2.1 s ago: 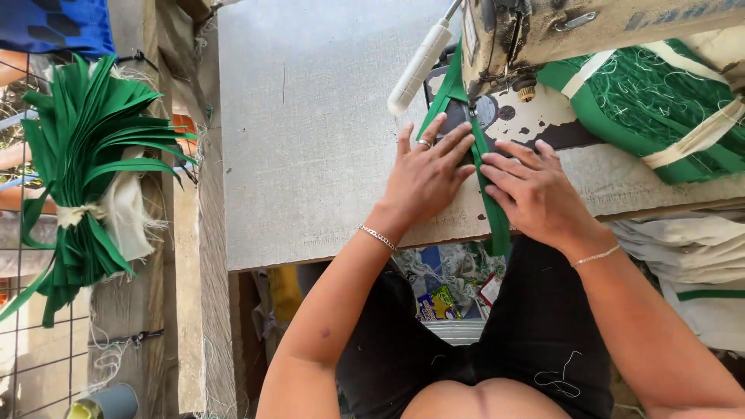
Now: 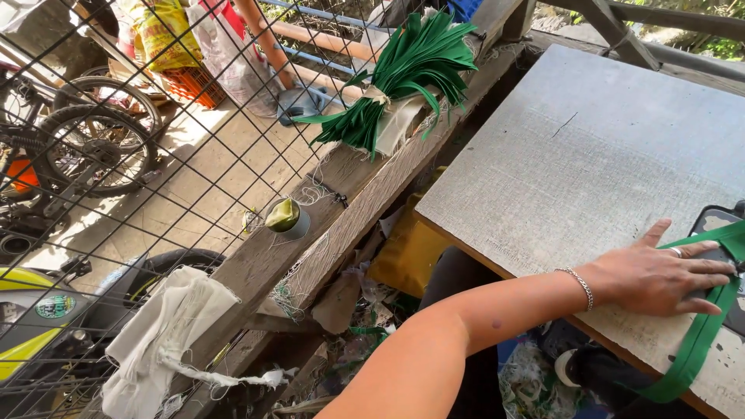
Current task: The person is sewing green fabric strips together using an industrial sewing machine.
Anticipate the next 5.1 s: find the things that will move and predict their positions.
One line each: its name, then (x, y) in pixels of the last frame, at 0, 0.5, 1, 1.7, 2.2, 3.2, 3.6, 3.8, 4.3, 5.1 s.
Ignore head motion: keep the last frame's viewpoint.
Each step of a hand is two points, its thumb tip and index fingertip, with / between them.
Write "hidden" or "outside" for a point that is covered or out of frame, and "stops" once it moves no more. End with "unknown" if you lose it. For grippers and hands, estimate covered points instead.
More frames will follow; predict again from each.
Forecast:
narrow green zipper tape: (704, 328) (646, 332) stops
wide green fabric strip: hidden hidden (591, 387) (601, 288) (592, 282) (600, 296) (625, 307) (625, 305) (621, 299) (625, 297)
left hand: (713, 308)/(738, 272) (708, 413)/(724, 398) (581, 380)/(590, 370) (522, 261)/(539, 264) (533, 258)/(542, 253) (532, 266)/(529, 262) (533, 257)/(528, 256) (533, 262)/(529, 258) (523, 253)/(531, 257) (530, 261)/(526, 261)

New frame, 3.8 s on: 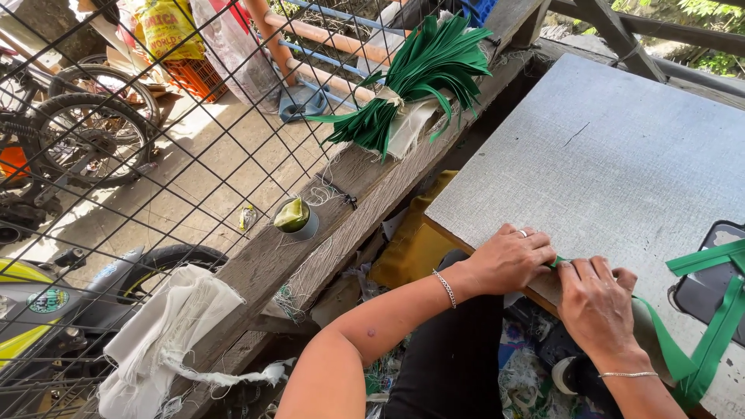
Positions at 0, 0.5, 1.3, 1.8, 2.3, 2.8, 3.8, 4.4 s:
wide green fabric strip: (643, 310) (638, 304) (642, 302) (649, 307) (650, 313) (648, 311) (600, 345) (610, 357)
left hand: (550, 265)/(545, 260) (539, 256)/(546, 260) (546, 264)/(541, 263) (542, 262)/(540, 265) (529, 258)/(539, 261) (530, 262)/(534, 263) (600, 330)/(604, 310) (608, 343)/(615, 328)
right hand: (574, 278)/(566, 274) (569, 278)/(566, 270) (566, 283)/(565, 272) (569, 283)/(568, 282) (568, 288)/(568, 279) (571, 284)/(570, 281) (627, 329)/(644, 330) (635, 325)/(643, 325)

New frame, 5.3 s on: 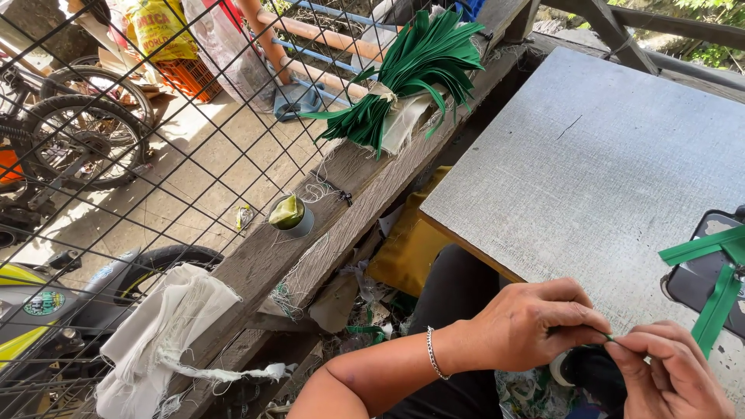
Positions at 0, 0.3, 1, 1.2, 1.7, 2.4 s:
wide green fabric strip: (610, 340) (623, 357) (644, 387) (661, 409) outside (722, 393)
left hand: (600, 336)/(610, 328) (600, 352)/(616, 342) (623, 376)/(621, 370) (623, 393)/(616, 389) outside outside
right hand: (612, 334)/(624, 337) (617, 352)/(629, 338) (684, 377)/(687, 381) (718, 399)/(711, 394) outside unknown

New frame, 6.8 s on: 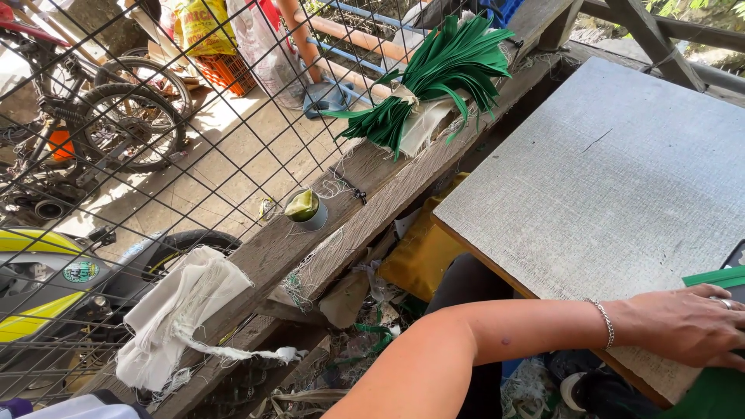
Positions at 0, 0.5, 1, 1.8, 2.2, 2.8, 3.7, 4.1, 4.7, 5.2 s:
narrow green zipper tape: hidden hidden hidden (717, 386) (716, 387) (716, 392) (711, 386) (720, 386) (723, 390) (701, 384)
wide green fabric strip: (716, 390) (717, 389) (721, 394) outside outside outside outside outside outside outside
left hand: (744, 368)/(739, 357) (742, 365)/outside (740, 364)/outside outside outside (731, 332)/outside (734, 334)/outside outside outside (729, 313)/(727, 335)

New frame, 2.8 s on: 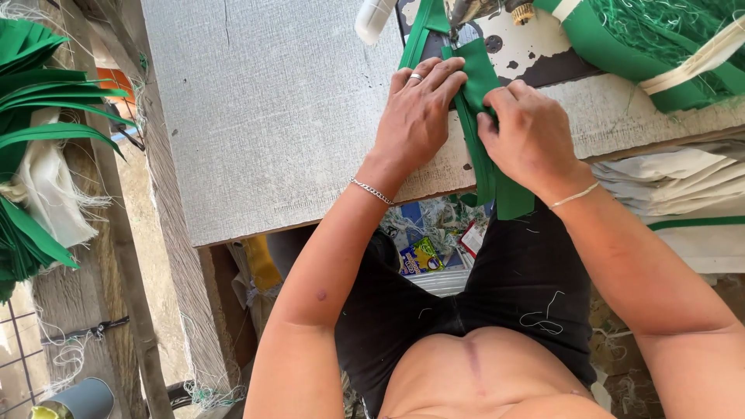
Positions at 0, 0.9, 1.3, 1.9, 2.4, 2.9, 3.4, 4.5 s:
wide green fabric strip: (494, 130) (486, 116) (500, 112) (505, 113) (487, 114) (478, 125) (491, 143) (495, 137)
left hand: (443, 94)/(463, 76) (446, 92)/(462, 73) (463, 92)/(464, 79) (461, 75)/(460, 87) (434, 73)/(445, 95) (446, 87)/(458, 90) (457, 114)/(460, 81) (463, 116)/(462, 78)
right hand: (484, 116)/(490, 108) (483, 117)/(490, 127) (497, 100)/(494, 102) (484, 94)/(497, 83) (484, 104)/(483, 115) (468, 129)/(472, 124) (468, 118)/(459, 98) (471, 107)/(459, 72)

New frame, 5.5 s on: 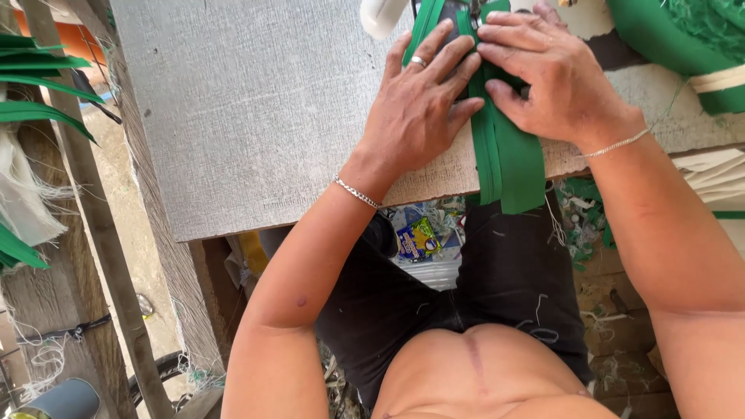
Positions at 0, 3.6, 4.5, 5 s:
narrow green zipper tape: (483, 128) (467, 81) (498, 115) (492, 107)
wide green fabric strip: (512, 130) (526, 81) (533, 106) (520, 97)
left hand: (483, 99)/(479, 48) (557, 183)/(576, 141) (541, 197)/(545, 203) (535, 202)/(537, 207)
right hand: (489, 76)/(478, 45) (569, 168)/(585, 150) (551, 222)/(550, 215) (535, 191)/(525, 185)

